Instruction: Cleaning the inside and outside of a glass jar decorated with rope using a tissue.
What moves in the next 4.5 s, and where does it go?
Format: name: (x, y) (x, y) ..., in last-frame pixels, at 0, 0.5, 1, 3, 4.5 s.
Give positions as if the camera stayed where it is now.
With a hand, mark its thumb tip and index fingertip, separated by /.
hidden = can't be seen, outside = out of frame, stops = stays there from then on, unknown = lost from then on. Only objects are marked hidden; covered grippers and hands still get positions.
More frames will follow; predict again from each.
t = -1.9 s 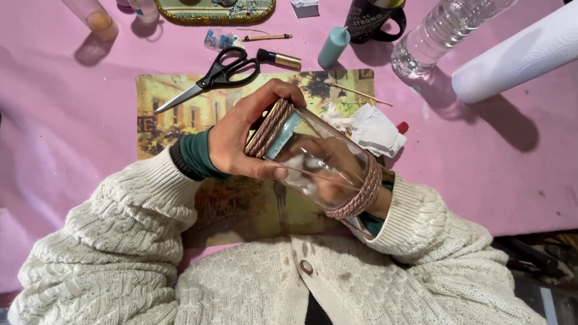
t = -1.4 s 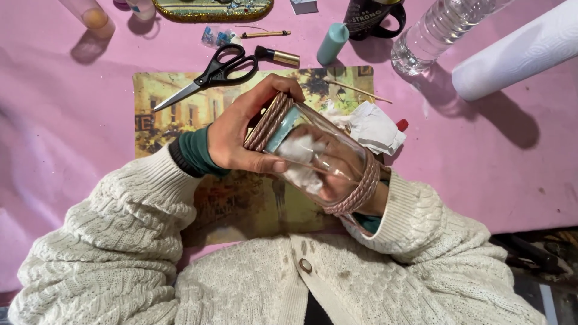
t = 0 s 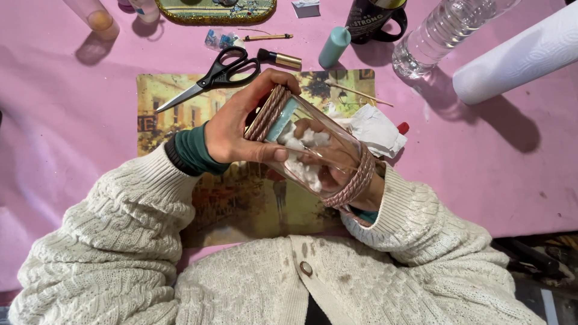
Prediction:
glass jar decorated with rope: (312, 147) (309, 154) (312, 156) (320, 161) (314, 155)
crumpled white tissue: (303, 153) (300, 159) (303, 162) (312, 162) (305, 168)
left hand: (283, 157)/(296, 93) (284, 161)/(299, 101) (287, 164)/(300, 104) (290, 167)/(305, 108) (286, 166)/(299, 106)
right hand: (299, 162)/(295, 138) (292, 147)/(272, 114) (308, 150)/(295, 136) (313, 169)/(300, 137) (289, 165)/(287, 167)

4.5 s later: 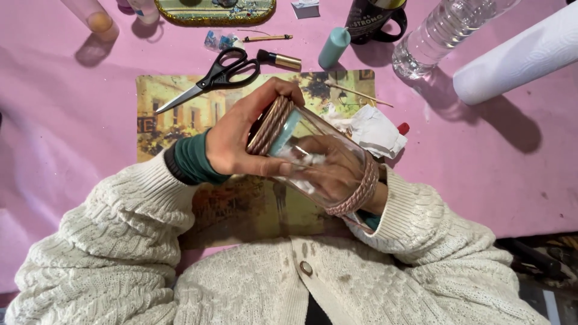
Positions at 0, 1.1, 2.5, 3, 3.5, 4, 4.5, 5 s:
glass jar decorated with rope: (314, 155) (319, 162) (317, 156) (310, 147) (308, 154) (322, 172) (291, 170) (309, 163)
crumpled white tissue: (305, 168) (310, 161) (306, 157) (304, 159) (305, 173) (300, 178) (356, 187) (326, 179)
left hand: (286, 166)/(299, 106) (287, 173)/(303, 110) (286, 169)/(302, 106) (281, 170)/(288, 99) (275, 176)/(288, 107) (281, 205)/(291, 131) (250, 218)/(224, 130) (265, 184)/(271, 102)
right hand: (289, 165)/(287, 167) (275, 179)/(281, 161) (281, 171)/(293, 159) (285, 178)/(272, 104) (306, 180)/(287, 157) (317, 205)/(297, 187) (374, 197)/(365, 201) (360, 206)/(314, 147)

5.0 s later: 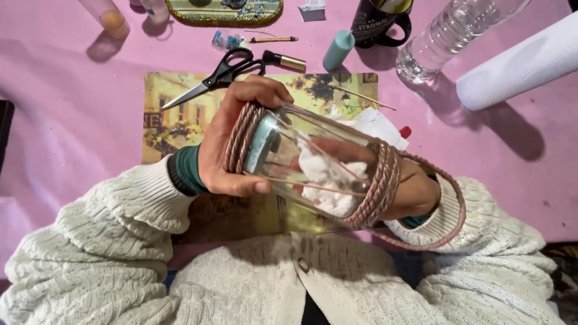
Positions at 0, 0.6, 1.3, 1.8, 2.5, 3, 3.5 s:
glass jar decorated with rope: (312, 164) (294, 153) (257, 134) (270, 138) (300, 113) (306, 125) (294, 117)
crumpled white tissue: (329, 181) (326, 170) (360, 157) (362, 149) (398, 143) (320, 138) (332, 146)
left hand: (268, 185)/(274, 104) (258, 168)/(258, 94) (188, 110)/(242, 52) (205, 118)/(251, 55) (252, 107)/(267, 56) (272, 123)/(280, 68) (261, 114)/(269, 64)
right hand: (362, 208)/(316, 148) (363, 182)/(333, 174) (338, 162)/(348, 158) (349, 158)/(345, 144) (379, 159)/(395, 145) (352, 172)/(337, 167) (351, 164)/(339, 143)

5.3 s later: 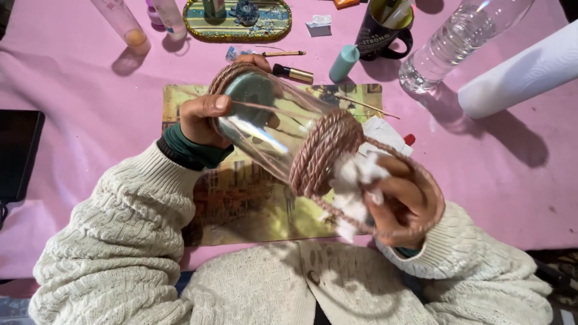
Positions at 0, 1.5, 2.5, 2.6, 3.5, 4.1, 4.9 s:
glass jar decorated with rope: (284, 128) (311, 120) (317, 125) (312, 128) (258, 89) (273, 107) (295, 135)
crumpled white tissue: (356, 185) (323, 144) (325, 158) (322, 158) (356, 110) stops
folded white paper towel piece: (387, 138) (387, 138) (387, 138) (387, 138) (380, 134) (383, 136) (331, 146)
left hand: (225, 106)/(266, 63) (288, 86)/(292, 70) (288, 112)/(294, 69) (285, 117)/(291, 72) (193, 65)/(221, 44) (216, 81)/(243, 56) (248, 116)/(268, 83)
right hand: (370, 193)/(373, 188) (328, 174)/(306, 127) (328, 182)/(304, 159) (326, 182)/(305, 158) (377, 161)/(386, 141) (386, 160)/(384, 148) (354, 171)/(346, 169)

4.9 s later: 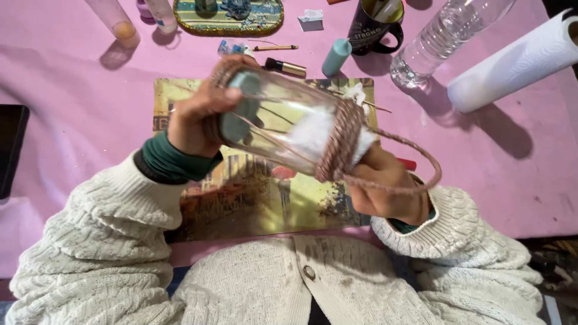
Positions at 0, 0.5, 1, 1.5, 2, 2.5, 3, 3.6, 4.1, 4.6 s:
glass jar decorated with rope: (287, 124) (294, 122) (292, 102) (304, 108) (312, 115) (309, 140) (323, 162) (328, 155) (324, 157) (318, 157)
folded white paper towel piece: (325, 135) (270, 115) (261, 96) (276, 95) (282, 129) (284, 154) (308, 161) (318, 156) (306, 169) hidden
left hand: (236, 103)/(257, 67) (246, 103)/(267, 68) (244, 69)/(256, 57) (257, 89)/(267, 47) (280, 85)/(284, 55) (287, 124)/(294, 76) (286, 168)/(314, 88) (292, 164)/(312, 83) (316, 153)/(316, 78) (313, 156)/(320, 82)
right hand: (348, 162)/(340, 160) (315, 160)/(286, 139) (320, 131)/(290, 107) (297, 130)/(290, 108) (305, 130)/(296, 119) (295, 174)/(297, 156) (314, 165)/(306, 136) (303, 173)/(297, 156) (297, 172)/(285, 165) (319, 158)/(287, 147)

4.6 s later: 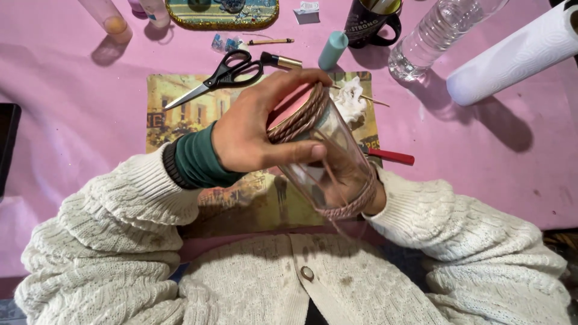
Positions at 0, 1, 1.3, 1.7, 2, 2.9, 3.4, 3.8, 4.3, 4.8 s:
glass jar decorated with rope: (322, 152) (329, 127) (330, 128) (329, 126) (326, 123) (324, 118) (324, 120) (327, 137) (347, 162) (317, 127)
folded white paper towel piece: hidden hidden (311, 145) (313, 147) (317, 156) (314, 145) (311, 136) (313, 164) (318, 182) (335, 113)
left hand: (318, 151)/(324, 78) (332, 119)/(327, 51) (327, 111)/(324, 54) (327, 108)/(320, 56) (324, 103)/(319, 55) (325, 108)/(317, 46) (318, 103)/(317, 49) (302, 130)/(303, 66) (304, 178)/(299, 93) (279, 130)/(277, 54)
right hand: (322, 153)/(290, 143) (296, 139)/(288, 127) (323, 121)/(297, 107) (318, 118)/(288, 115) (320, 151)/(303, 128) (297, 144)/(298, 111) (301, 142)/(300, 113) (318, 151)/(295, 130) (328, 180)/(296, 169) (376, 179)/(328, 156)

